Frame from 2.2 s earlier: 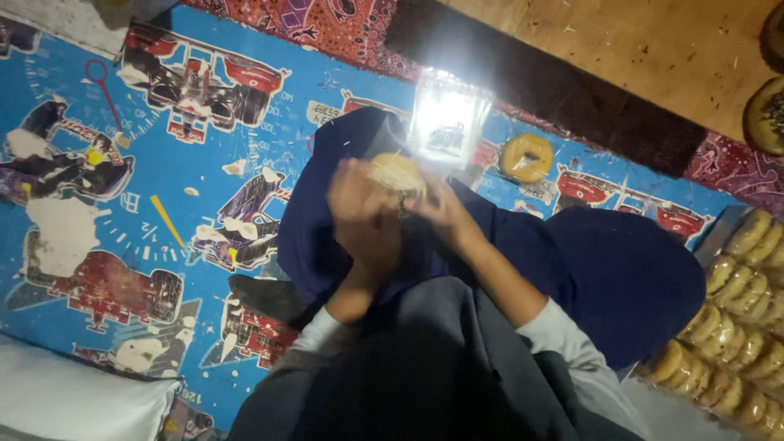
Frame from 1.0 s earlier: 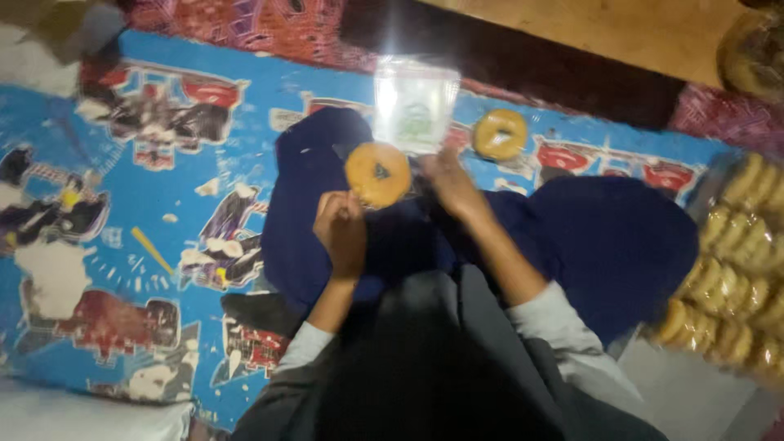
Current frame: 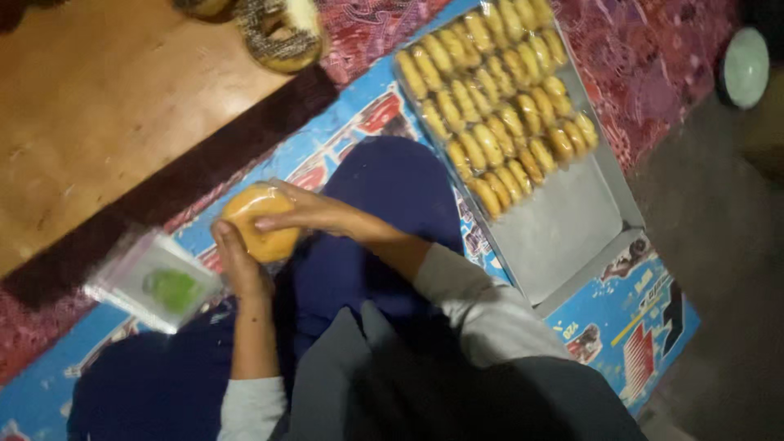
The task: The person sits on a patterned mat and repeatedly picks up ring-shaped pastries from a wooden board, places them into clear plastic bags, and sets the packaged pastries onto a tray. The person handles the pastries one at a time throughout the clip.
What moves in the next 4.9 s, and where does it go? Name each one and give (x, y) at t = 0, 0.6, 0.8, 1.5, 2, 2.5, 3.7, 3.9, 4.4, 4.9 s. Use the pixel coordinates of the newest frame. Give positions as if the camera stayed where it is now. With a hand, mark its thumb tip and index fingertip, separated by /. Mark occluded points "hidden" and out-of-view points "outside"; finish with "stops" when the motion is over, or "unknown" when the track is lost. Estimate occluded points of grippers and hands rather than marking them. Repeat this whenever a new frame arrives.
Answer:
wrapped ring pastry: (260, 222) (594, 77) (582, 94) (594, 95) (582, 93) stops
wrapped ring pastry: (265, 230) (591, 79) (577, 97) (582, 97) (570, 99) stops
ring pastry with chocolate sprinkles: (279, 28) (279, 28) (279, 28) (279, 28) (279, 28) (279, 28) (279, 28) (290, 28) (182, 129) (106, 323)
clear plastic bag with green logo: hidden hidden hidden hidden (248, 185) (254, 201) (187, 95) (162, 101) (142, 129) (40, 382)
left hand: (230, 229)/(231, 210) (150, 267)/(136, 271) (144, 267)/(127, 265) (137, 277)/(131, 282) (238, 231)/(232, 221) (208, 218)/(183, 201) (164, 102)/(156, 81) (113, 99)/(143, 82) (164, 146)/(145, 101) (202, 339)/(176, 328)
right hand: (270, 223)/(261, 188) (584, 82)/(620, 58) (571, 87)/(596, 71) (541, 106)/(562, 81) (407, 164)/(415, 117) (280, 217)/(278, 184) (319, 77)/outside (305, 77)/outside (202, 180)/(211, 97) (168, 324)/(130, 273)

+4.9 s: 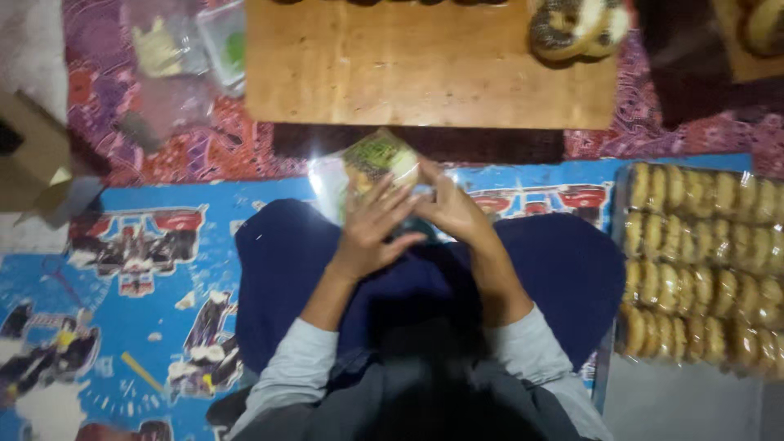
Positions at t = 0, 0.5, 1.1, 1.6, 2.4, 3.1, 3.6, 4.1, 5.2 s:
ring pastry with chocolate sprinkles: (381, 167) (276, 269) (298, 249) (275, 242) (412, 168) (412, 168) (412, 168) hidden hidden
clear plastic bag with green logo: (381, 167) (258, 271) (290, 249) (272, 240) (412, 168) (412, 168) (412, 168) hidden hidden
clear plastic bag with green logo: hidden hidden hidden hidden hidden (469, 165) (484, 162) (501, 165) (464, 54)
left hand: (408, 224)/(406, 203) (277, 251)/(281, 240) (260, 244)/(265, 228) (253, 265)/(263, 278) (398, 180)/(391, 176) (471, 142)/(468, 140) (497, 171)/(487, 110) (490, 155)/(492, 147) (436, 28)/(454, 28)
right hand: (399, 197)/(406, 150) (283, 260)/(276, 246) (326, 246)/(320, 226) (311, 232)/(320, 237) (478, 189)/(482, 193) (487, 159)/(489, 150) (503, 155)/(503, 155) (531, 175)/(532, 165) (582, 60)/outside

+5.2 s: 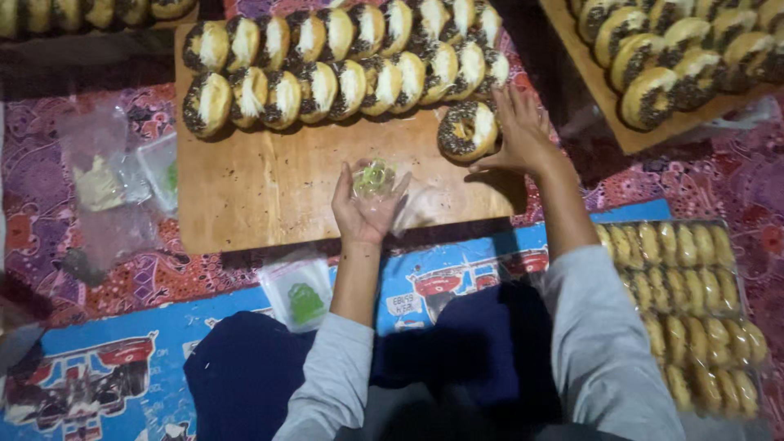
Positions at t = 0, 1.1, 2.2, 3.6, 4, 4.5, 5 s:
ring pastry with chocolate sprinkles: (467, 131) (343, 223) (276, 385) (383, 275) (394, 278) stops
clear plastic bag with green logo: (375, 186) (349, 217) (287, 377) (384, 275) (394, 278) stops
clear plastic bag with green logo: hidden hidden hidden hidden (304, 303) (318, 305) (384, 221)
left hand: (346, 172)/(362, 168) (368, 288)/(363, 276) (210, 407)/(224, 390) (307, 293)/(297, 280) (308, 303)/(305, 296) (312, 291)/(303, 281) (362, 216)/(358, 203)
right hand: (471, 174)/(490, 94) (338, 262)/(353, 211) (298, 334)/(289, 317) (370, 268)/(381, 257) (320, 286)/(335, 261) (329, 301)/(315, 279) (465, 206)/(477, 178)

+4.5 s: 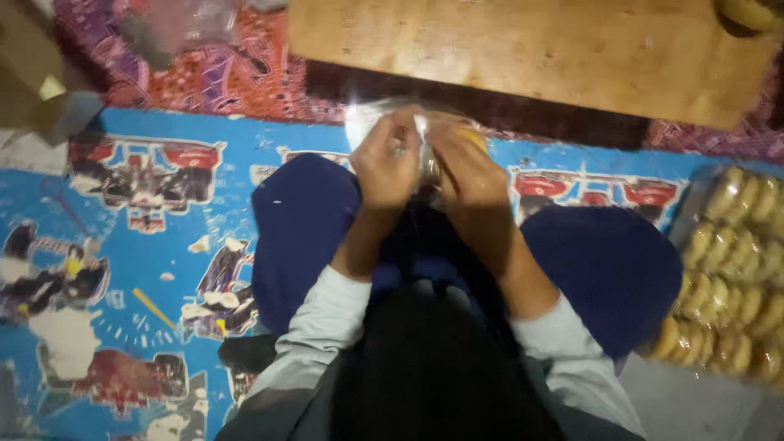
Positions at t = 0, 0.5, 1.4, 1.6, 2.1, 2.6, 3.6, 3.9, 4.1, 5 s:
ring pastry with chocolate sprinkles: (470, 138) (470, 138) (470, 138) (470, 138) (470, 138) (470, 138) (470, 138) (470, 138) (470, 138) (458, 159)
ring pastry with chocolate sprinkles: (750, 12) (750, 12) (599, 106) (591, 125) (555, 61) (397, 160) (288, 255) (323, 265) (311, 253) (451, 170)
clear plastic bag with green logo: (470, 138) (470, 138) (470, 138) (470, 138) (470, 138) (470, 138) (470, 138) (470, 138) (470, 138) (458, 159)
clear plastic bag with green logo: (423, 149) (543, 63) (460, 46) (470, 47) (534, 62) (398, 150) (309, 242) (336, 256) (326, 245) (454, 167)
left hand: (417, 131)/(413, 114) (520, 45)/(518, 23) (418, 32)/outside (433, 47)/outside (528, 142)/(481, 90) (411, 199)/(415, 175) (299, 260)/(303, 240) (273, 242)/(299, 224) (277, 244)/(300, 243) (412, 177)/(402, 175)
right hand: (439, 149)/(433, 116) (664, 73)/(711, 33) (539, 148)/(607, 85) (527, 158)/(594, 102) (509, 99)/(578, 44) (415, 181)/(418, 131) (361, 258)/(355, 213) (353, 229)/(338, 225) (351, 211)/(344, 213) (461, 159)/(463, 156)

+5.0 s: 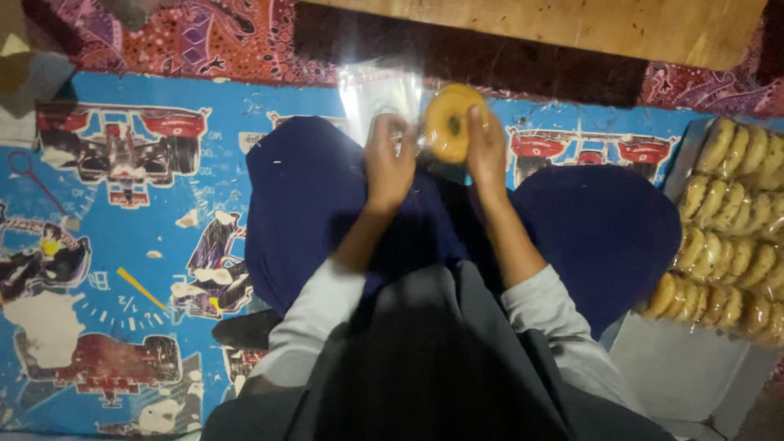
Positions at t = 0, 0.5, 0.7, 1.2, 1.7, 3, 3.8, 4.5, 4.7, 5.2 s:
ring pastry with chocolate sprinkles: (444, 134) (448, 137) (452, 134) outside (683, 332) (671, 339) stops
ring pastry with chocolate sprinkles: (447, 129) (453, 129) (458, 128) (779, 361) (676, 330) (652, 333) stops
ring pastry with chocolate sprinkles: (454, 123) (458, 120) (464, 120) outside (711, 333) hidden hidden hidden hidden hidden
clear plastic bag with green logo: (444, 134) (448, 137) (452, 134) outside (683, 332) (671, 339) stops
clear plastic bag with green logo: (447, 129) (453, 129) (458, 128) (779, 361) (676, 330) (652, 333) stops
clear plastic bag with green logo: (454, 123) (458, 120) (464, 120) outside (711, 333) hidden hidden hidden hidden hidden
clear plastic bag with green logo: hidden hidden hidden hidden hidden (530, 156) outside outside outside outside
left hand: (411, 131)/(400, 129) (443, 113)/(431, 110) (447, 117)/(443, 111) (413, 94)/(412, 71) (406, 101)/(408, 97) (523, 138)/(524, 125) outside outside outside (414, 12)/outside
right hand: (463, 112)/(464, 111) (468, 123)/(480, 119) (484, 131)/(475, 115) (746, 363)/outside (647, 322)/(708, 331) (639, 277)/(660, 265) outside outside (348, 16)/outside outside

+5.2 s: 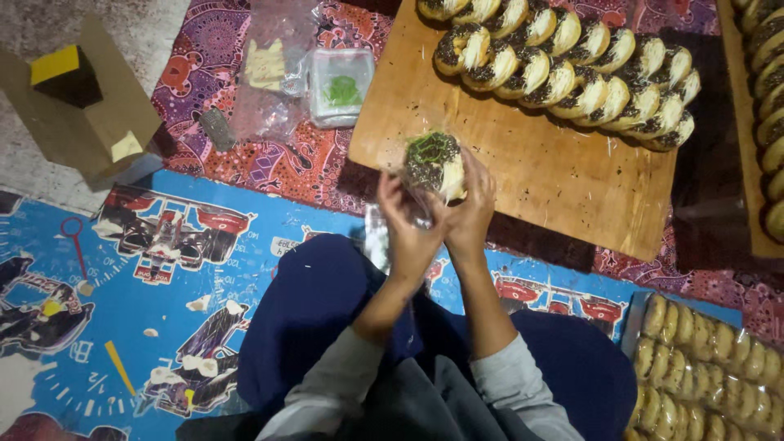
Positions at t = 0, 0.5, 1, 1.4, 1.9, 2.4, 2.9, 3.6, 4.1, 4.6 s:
ring pastry with chocolate sprinkles: (435, 167) (365, 257) (304, 348) (312, 339) (320, 346) (333, 312) (443, 275) (450, 280) stops
clear plastic bag with green logo: (431, 167) (361, 262) (299, 349) (308, 339) (318, 345) (333, 312) (443, 275) (450, 280) stops
clear plastic bag with green logo: hidden hidden hidden hidden hidden hidden hidden (398, 246) (405, 235) (399, 224)
left hand: (442, 212)/(396, 178) (380, 290)/(378, 273) (305, 314)/(314, 309) (306, 322)/(308, 310) (288, 315)/(307, 309) (306, 326)/(308, 340) (405, 259)/(397, 248) (406, 248)/(408, 243) (389, 232)/(388, 223) (423, 262)/(412, 230)
right hand: (422, 189)/(460, 151) (391, 274)/(397, 234) (321, 330)/(311, 316) (383, 290)/(377, 271) (353, 305)/(345, 301) (367, 304)/(375, 313) (460, 264)/(455, 266) (423, 234)/(439, 228) (434, 247)/(443, 230) (413, 249)/(414, 220)

